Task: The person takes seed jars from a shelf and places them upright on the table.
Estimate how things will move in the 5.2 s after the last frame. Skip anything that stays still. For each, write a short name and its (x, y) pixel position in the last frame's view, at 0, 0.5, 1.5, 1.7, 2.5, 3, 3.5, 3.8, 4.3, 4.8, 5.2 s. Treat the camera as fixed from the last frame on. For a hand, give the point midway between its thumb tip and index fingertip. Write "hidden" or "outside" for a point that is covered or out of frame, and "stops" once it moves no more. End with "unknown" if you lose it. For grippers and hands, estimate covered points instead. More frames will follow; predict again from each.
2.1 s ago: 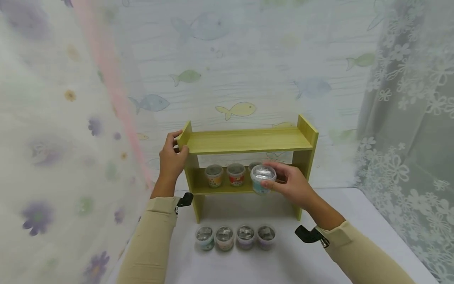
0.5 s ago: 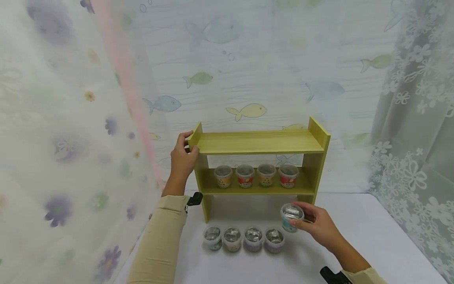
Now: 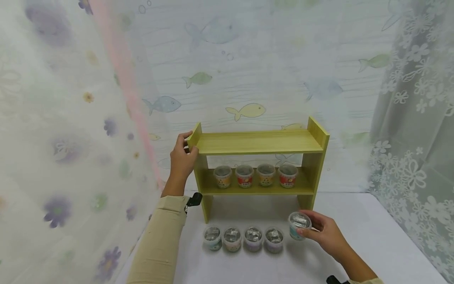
teal-label seed jar: (299, 226) (297, 235) (295, 240) stops
right hand: (295, 220) (294, 228) (291, 233) (292, 234) (294, 236) (293, 237) (293, 236) (293, 236) (293, 227) (295, 204) (294, 191)

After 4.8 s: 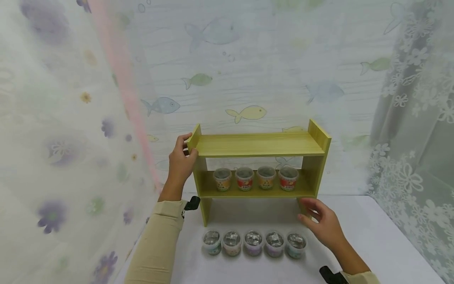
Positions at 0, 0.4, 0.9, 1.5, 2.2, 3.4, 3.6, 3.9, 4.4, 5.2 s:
red-label seed jar: (288, 178) (288, 178) (288, 178) (288, 178) (288, 178) (288, 184) (288, 185) (288, 187) (283, 189) (267, 206)
right hand: (296, 207) (295, 194) (291, 181) (287, 171) (286, 172) (286, 179) (286, 180) (285, 182) (281, 186) (262, 205)

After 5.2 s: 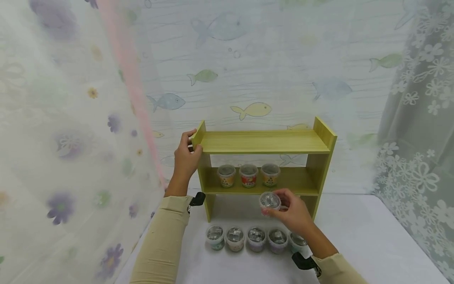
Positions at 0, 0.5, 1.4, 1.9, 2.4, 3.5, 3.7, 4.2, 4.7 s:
red-label seed jar: (270, 204) (259, 214) (232, 240) (222, 250) (217, 259) (213, 262) stops
right hand: (266, 202) (255, 214) (229, 238) (219, 251) (213, 259) (209, 261) stops

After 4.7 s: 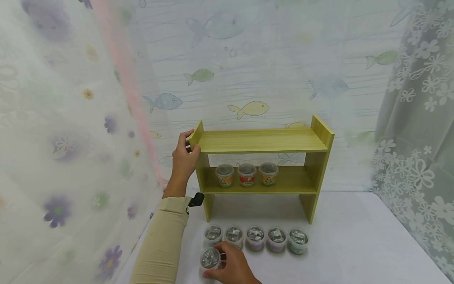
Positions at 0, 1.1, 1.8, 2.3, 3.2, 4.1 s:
red-label seed jar: (210, 261) (214, 277) stops
right hand: (207, 261) (229, 222) (252, 197) (269, 188) (269, 176) (269, 174)

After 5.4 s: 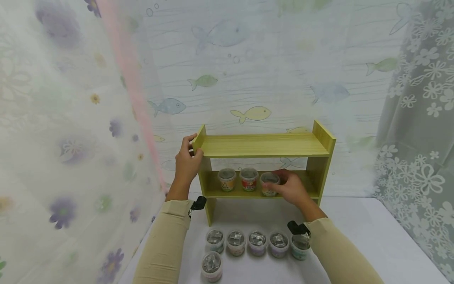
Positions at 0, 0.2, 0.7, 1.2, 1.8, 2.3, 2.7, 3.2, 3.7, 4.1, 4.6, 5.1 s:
yellow-label seed jar: (270, 184) (269, 185) (267, 189) (265, 194) (260, 203) (254, 214) (249, 222) (243, 237) (240, 246) (238, 253) (236, 264) (236, 265)
right hand: (265, 178) (264, 179) (263, 184) (261, 190) (256, 201) (250, 212) (246, 221) (240, 234) (238, 239) (235, 249) (232, 263) (233, 262)

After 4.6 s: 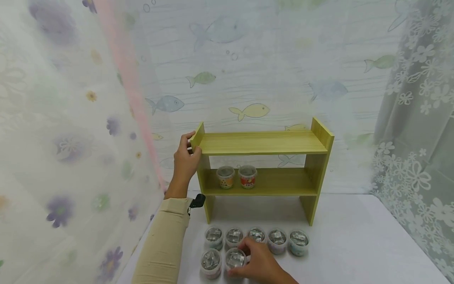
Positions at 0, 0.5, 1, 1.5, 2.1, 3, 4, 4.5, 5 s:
right hand: (232, 260) (232, 260) (230, 259) (229, 259) (232, 252) (248, 195) (245, 171) stops

